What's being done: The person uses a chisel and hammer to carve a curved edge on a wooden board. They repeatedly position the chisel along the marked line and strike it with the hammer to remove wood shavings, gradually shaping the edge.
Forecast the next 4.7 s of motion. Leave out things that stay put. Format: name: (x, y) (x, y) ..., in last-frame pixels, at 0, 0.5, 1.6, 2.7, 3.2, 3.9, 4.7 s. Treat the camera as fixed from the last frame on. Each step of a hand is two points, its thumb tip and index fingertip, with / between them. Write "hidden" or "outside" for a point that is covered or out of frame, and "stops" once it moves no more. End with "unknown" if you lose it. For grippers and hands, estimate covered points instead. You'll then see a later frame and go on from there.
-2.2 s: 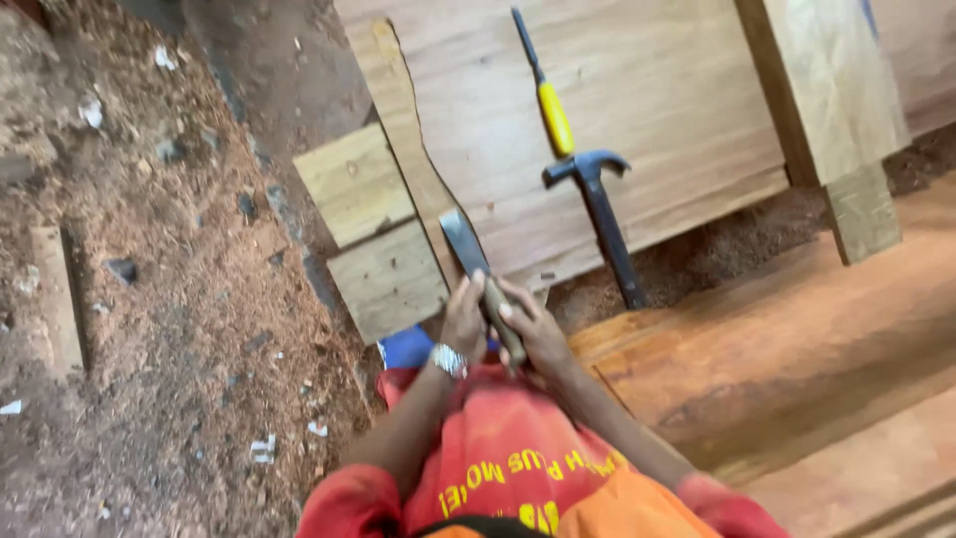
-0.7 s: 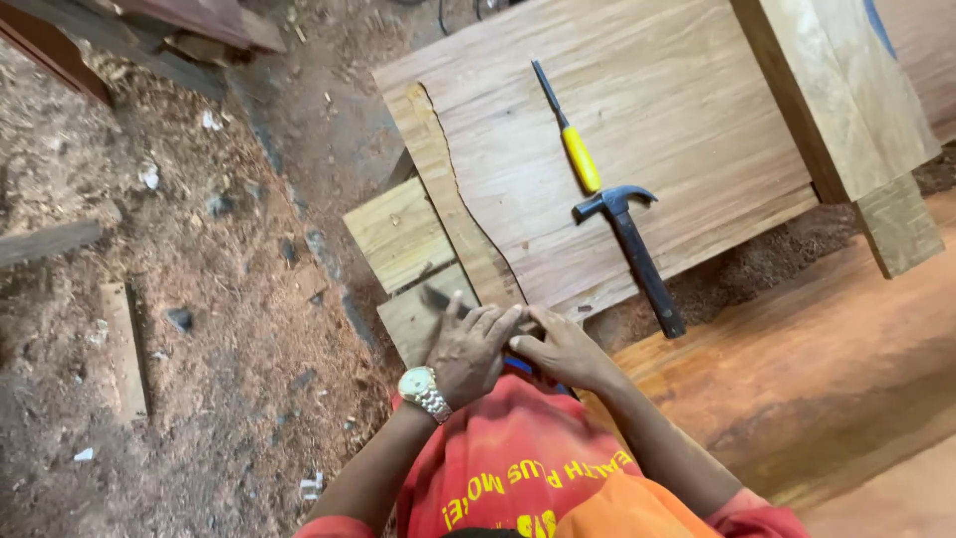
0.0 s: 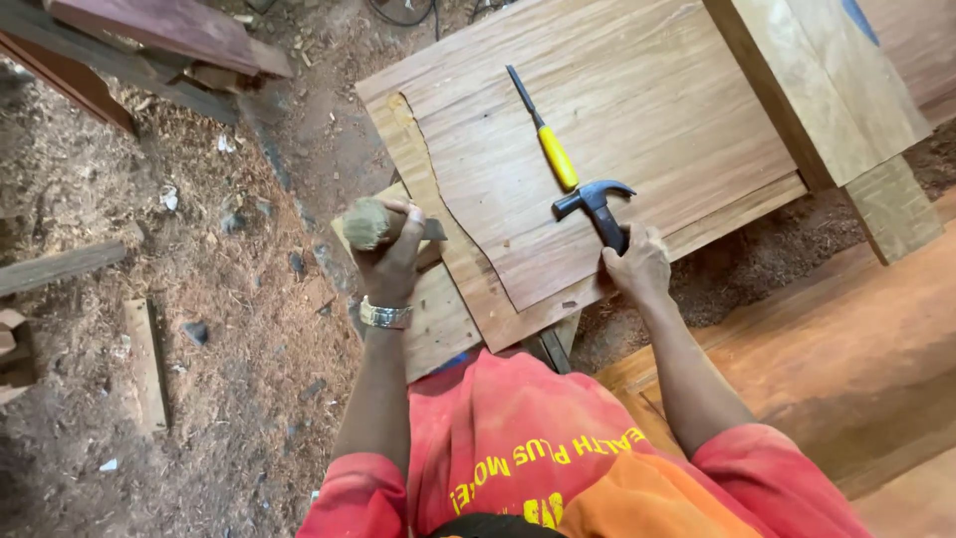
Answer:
wide chisel with wooden handle: (391, 226) (411, 226) (420, 227) (418, 220) (407, 204) (410, 193) (403, 180)
black claw hammer: (609, 232) (609, 232) (610, 231) (610, 230) (613, 247) (596, 220) (579, 214)
left hand: (418, 214)/(403, 206) (443, 210)/(430, 209) (448, 211)/(434, 211) (446, 205)/(433, 205) (439, 190)/(427, 190) (441, 182)/(428, 178) (432, 170)/(421, 163)
right hand: (607, 250)/(627, 229) (607, 252)/(628, 237) (606, 253)/(627, 236) (607, 252)/(627, 239) (609, 266)/(630, 258) (590, 249)/(614, 224) (571, 243)/(593, 211)

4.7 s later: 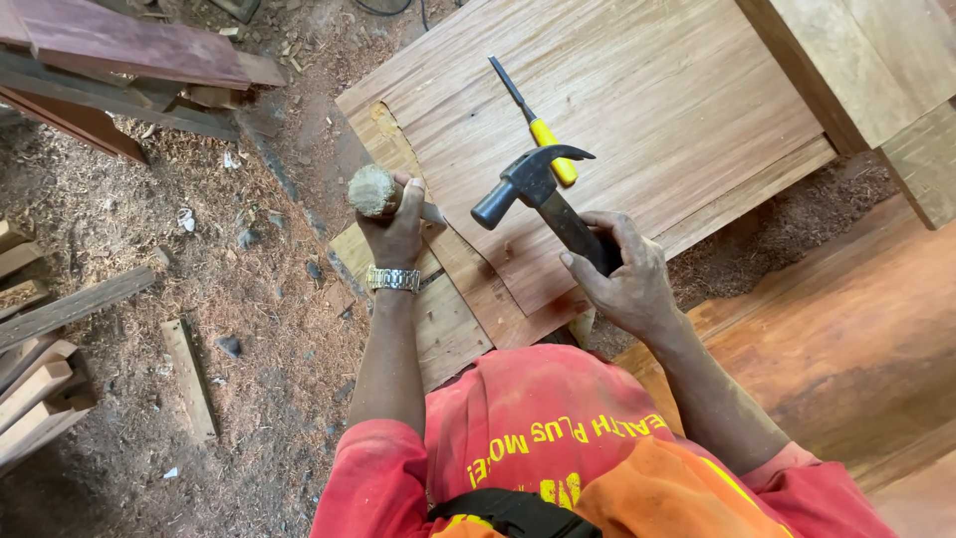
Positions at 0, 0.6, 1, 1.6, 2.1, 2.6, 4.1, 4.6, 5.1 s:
wide chisel with wooden handle: (388, 199) (392, 206) (403, 226) (406, 222) hidden hidden hidden (412, 216) (302, 328)
black claw hammer: (569, 226) (492, 215) (457, 221) (463, 217) (469, 218) (474, 222) (468, 220) (466, 210) (562, 264)
left hand: (417, 185)/(406, 179) (427, 207)/(412, 190) (389, 209)/(395, 220) (443, 212)/(428, 205) (444, 208)/(431, 191) (447, 204)/(438, 189) (440, 212)/(427, 203) (443, 201)/(432, 195) (321, 304)/(294, 303)
right hand: (564, 256)/(585, 219) (520, 256)/(511, 196) (490, 258)/(460, 203) (484, 250)/(446, 202) (500, 249)/(450, 211) (510, 256)/(460, 217) (504, 253)/(453, 214) (497, 244)/(453, 200) (564, 293)/(570, 246)

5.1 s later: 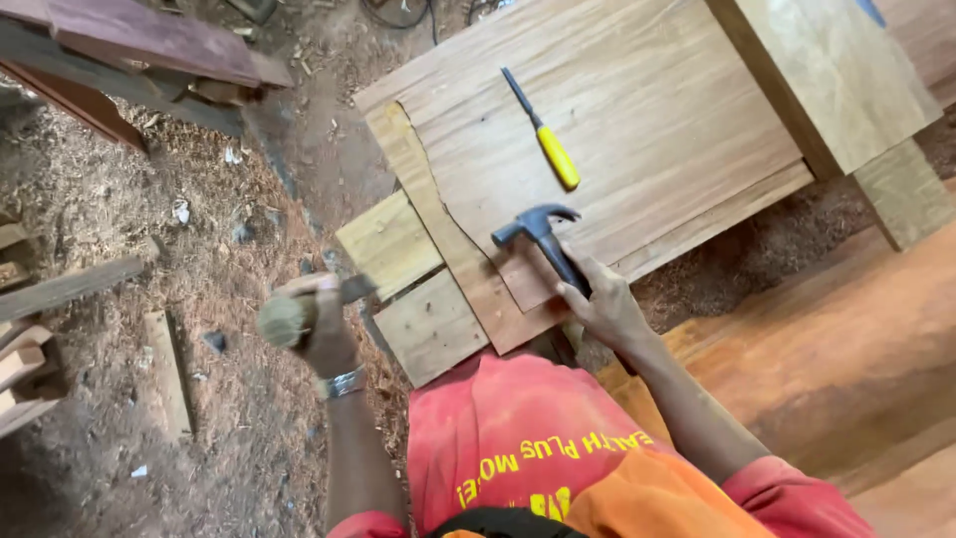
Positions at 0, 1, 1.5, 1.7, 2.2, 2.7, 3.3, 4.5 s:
wide chisel with wooden handle: (306, 309) (187, 321) (261, 252) (236, 185) (318, 43) (407, 14) (388, 181) (424, 258)
black claw hammer: (560, 262) (522, 275) (520, 282) (517, 282) (378, 300) (257, 212) (263, 123) (257, 105)
left hand: (326, 287)/(301, 284) (207, 337)/(204, 319) (261, 268)/(257, 258) (230, 199)/(234, 188) (303, 59)/(317, 51) (365, 26)/(396, 53) (347, 160)/(373, 209) (401, 234)/(418, 276)
right hand: (561, 288)/(568, 245) (503, 280)/(541, 277) (503, 288)/(539, 286) (498, 282)/(535, 284) (381, 280)/(367, 297) (270, 201)/(266, 205) (276, 114)/(278, 133) (275, 96)/(258, 126)

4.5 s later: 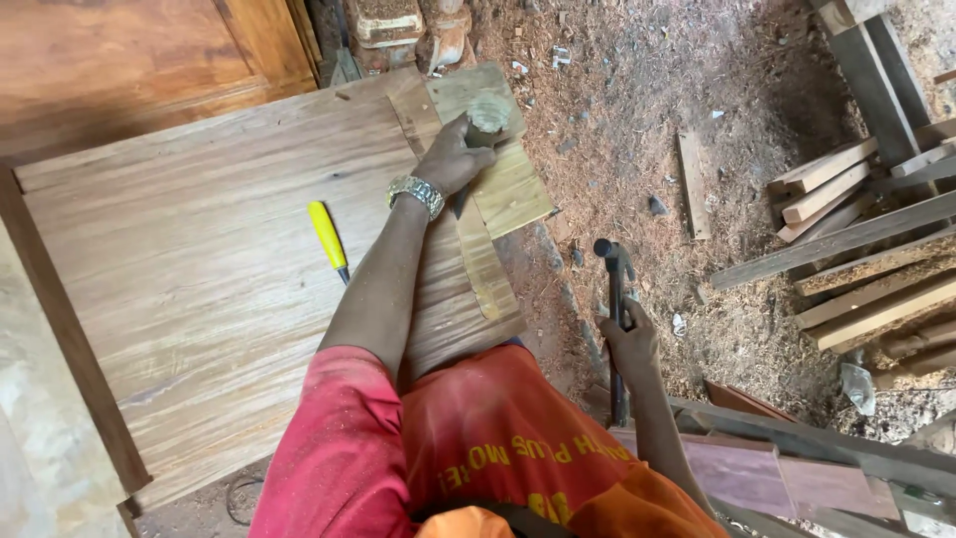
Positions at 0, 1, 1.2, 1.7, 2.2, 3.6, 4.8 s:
wide chisel with wooden handle: (481, 134) (461, 144) (457, 140) (455, 140) (458, 144) (468, 161) (460, 163)
black claw hammer: (615, 317) (609, 297) (609, 294) (608, 284) (608, 280) (547, 155) (720, 107)
left hand: (500, 156)/(488, 124) (499, 156)/(478, 140) (496, 151)/(473, 138) (492, 148)/(474, 132) (494, 153)/(470, 140) (498, 176)/(482, 155) (492, 179)/(474, 160)
right hand: (600, 321)/(617, 302) (591, 301)/(603, 284) (592, 297)/(605, 281) (591, 290)/(605, 270) (590, 286)/(604, 267) (549, 191)/(561, 132) (644, 107)/(676, 62)

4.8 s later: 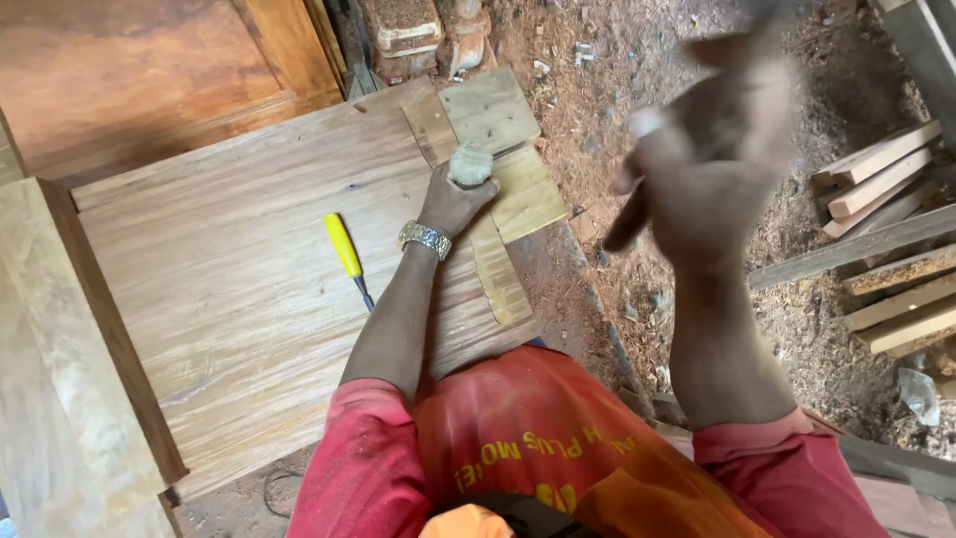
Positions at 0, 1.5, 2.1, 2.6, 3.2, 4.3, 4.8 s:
wide chisel with wooden handle: (469, 173) (472, 192) (494, 177) (484, 153) (479, 147) (478, 179) (480, 193)
black claw hammer: (710, 120) (528, 198) (590, 218) (631, 200) (617, 190) (533, 169) (529, 192)
left hand: (500, 189)/(484, 169) (503, 195)/(492, 171) (515, 183)/(508, 175) (521, 161)/(500, 152) (517, 157)/(494, 140) (511, 179)/(499, 163) (509, 191)/(497, 169)
right hand: (632, 121)/(663, 75) (548, 240)/(557, 205) (580, 247)/(592, 232) (611, 220)/(623, 215) (601, 211)/(611, 205) (568, 196)/(563, 175) (549, 214)/(558, 193)

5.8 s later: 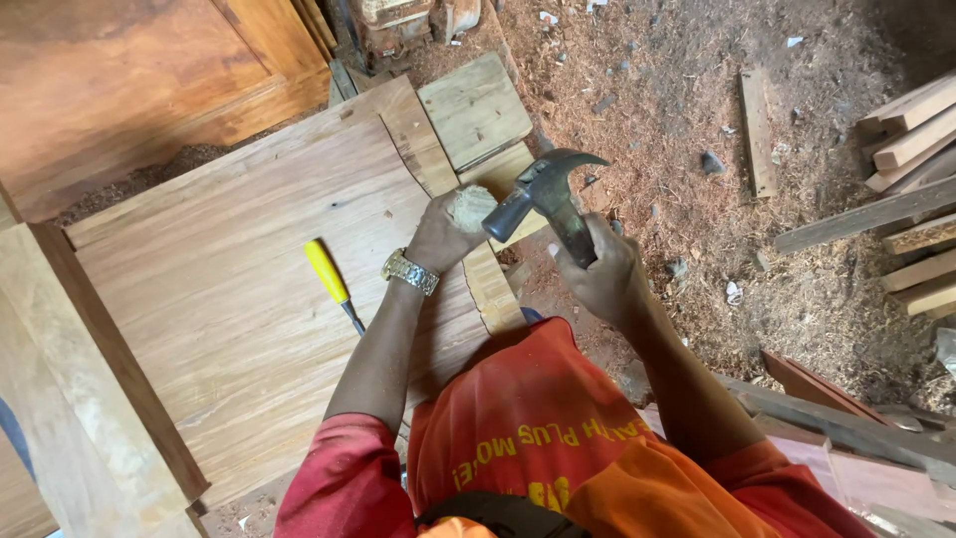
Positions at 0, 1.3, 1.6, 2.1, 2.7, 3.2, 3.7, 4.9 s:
wide chisel with wooden handle: (469, 214) (452, 169) (450, 169) (456, 180) (461, 190) (467, 189) (466, 201) (461, 206)
black claw hammer: (569, 226) (579, 211) (578, 206) (557, 198) (545, 200) (521, 210) (535, 202) (673, 207)
left hand: (500, 226)/(490, 200) (482, 170)/(468, 150) (482, 169)/(466, 149) (484, 192)/(469, 168) (490, 217)/(475, 177) (496, 215)/(477, 183) (494, 218)/(487, 193) (487, 221)/(475, 192)
right hand: (556, 247)/(571, 231) (561, 241)/(582, 223) (562, 238)/(587, 223) (542, 230)/(570, 216) (539, 232)/(561, 219) (535, 243)/(548, 231) (527, 238)/(543, 219) (626, 187)/(634, 185)

